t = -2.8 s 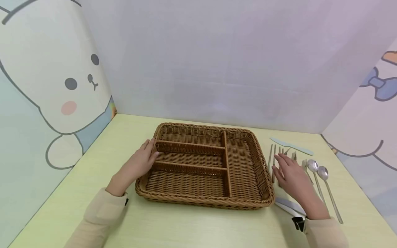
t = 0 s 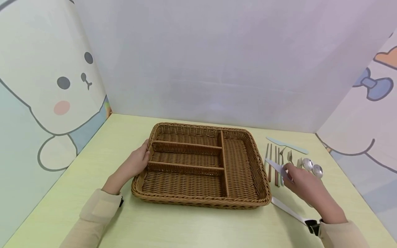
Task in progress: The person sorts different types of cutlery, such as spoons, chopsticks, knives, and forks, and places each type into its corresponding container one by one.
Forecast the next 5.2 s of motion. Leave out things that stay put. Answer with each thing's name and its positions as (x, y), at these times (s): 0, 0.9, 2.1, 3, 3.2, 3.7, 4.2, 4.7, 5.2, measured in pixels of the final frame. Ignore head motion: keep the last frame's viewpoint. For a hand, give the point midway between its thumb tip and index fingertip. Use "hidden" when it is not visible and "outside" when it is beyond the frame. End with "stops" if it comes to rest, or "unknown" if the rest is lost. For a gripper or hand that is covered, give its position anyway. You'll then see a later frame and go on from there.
gray-blue plastic knife: (283, 173) (258, 155) (246, 171) (242, 178) stops
right hand: (286, 177) (260, 160) (241, 166) (237, 166) (238, 168) (246, 162) (267, 172) (283, 189) (289, 205)

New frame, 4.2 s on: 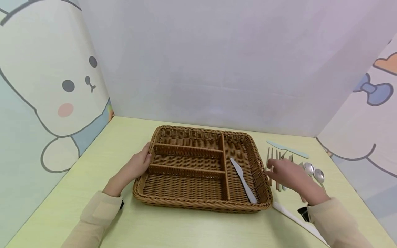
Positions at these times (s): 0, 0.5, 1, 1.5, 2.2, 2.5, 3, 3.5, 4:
white plastic knife: (300, 222) (300, 222) (300, 222) (298, 221) (294, 215) (294, 212) (296, 205) (295, 191) (285, 177)
right hand: (268, 175) (284, 193) (290, 209) (292, 218) (295, 219) (296, 217) (296, 209) (294, 195) (283, 180)

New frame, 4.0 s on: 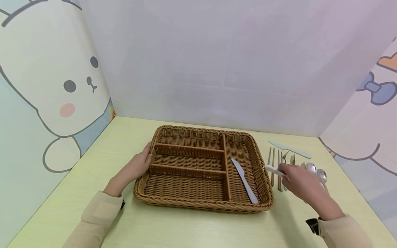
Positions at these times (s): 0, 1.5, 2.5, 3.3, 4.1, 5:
white plastic knife: (287, 177) (248, 172) (244, 180) (235, 180) stops
right hand: (285, 180) (247, 183) (245, 190) (244, 182) (267, 161) (270, 169)

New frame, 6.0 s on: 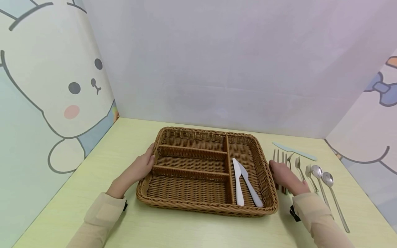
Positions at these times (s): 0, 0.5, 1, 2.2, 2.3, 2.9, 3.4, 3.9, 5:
green-handled metal chopstick: (273, 161) (272, 164) (273, 163) (277, 154) (275, 155) (255, 156) (232, 161) (216, 175) (201, 193)
right hand: (272, 174) (272, 173) (274, 172) (282, 165) (280, 165) (261, 168) (243, 177) (231, 189) (213, 201)

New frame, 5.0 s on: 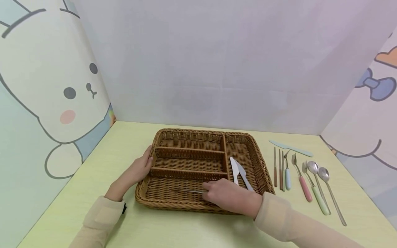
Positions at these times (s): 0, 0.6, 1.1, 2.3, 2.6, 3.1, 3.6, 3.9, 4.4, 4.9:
green-handled metal chopstick: (200, 192) (193, 195) stops
right hand: (211, 200) (208, 203) (209, 205) (231, 173) (245, 164) (267, 161) (276, 170) (276, 176) stops

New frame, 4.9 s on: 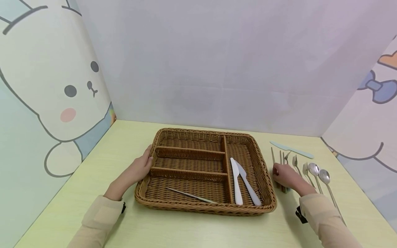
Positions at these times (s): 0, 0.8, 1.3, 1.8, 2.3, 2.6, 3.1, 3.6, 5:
pink-handled metal chopstick: (275, 167) (275, 164) (276, 157) (271, 156) hidden hidden (227, 168) (208, 178) (196, 194)
right hand: (277, 179) (278, 172) (279, 168) (274, 167) (264, 170) (256, 174) (238, 184) (226, 193) (210, 199)

